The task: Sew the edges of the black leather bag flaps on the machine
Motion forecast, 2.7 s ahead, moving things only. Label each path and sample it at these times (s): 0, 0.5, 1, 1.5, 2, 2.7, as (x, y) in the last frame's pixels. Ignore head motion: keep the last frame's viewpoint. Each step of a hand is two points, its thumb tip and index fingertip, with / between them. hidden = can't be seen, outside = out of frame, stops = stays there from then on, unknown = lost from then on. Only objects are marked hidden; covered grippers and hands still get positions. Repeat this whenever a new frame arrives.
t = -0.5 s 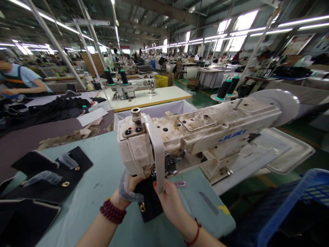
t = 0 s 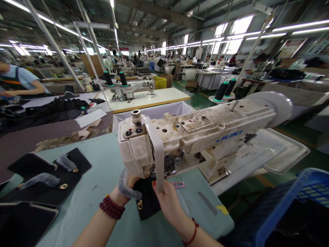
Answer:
black leather bag flap with wrapped handle: (146, 190) (144, 195) (144, 198) (141, 197) (142, 194) (141, 194)
left hand: (147, 172)/(143, 167) (135, 182)/(136, 175) (148, 204)/(160, 210) (151, 204)/(146, 201) (148, 204)/(151, 211) unknown
right hand: (154, 183)/(155, 193) (154, 199)/(158, 210) (153, 204)/(159, 213) (159, 209)/(161, 217) (158, 205)/(160, 218) (158, 204)/(160, 215)

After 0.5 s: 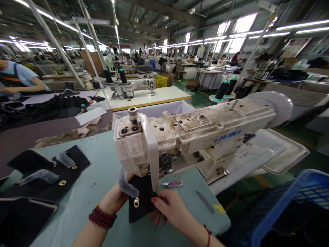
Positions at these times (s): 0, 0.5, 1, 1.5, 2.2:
left hand: (132, 180)/(134, 174) (145, 202)/(157, 209) (148, 202)/(143, 199) (146, 202)/(148, 209) unknown
right hand: (151, 198)/(155, 208) (150, 202)/(156, 211) (155, 208)/(158, 215) (155, 204)/(157, 216) (155, 203)/(157, 214)

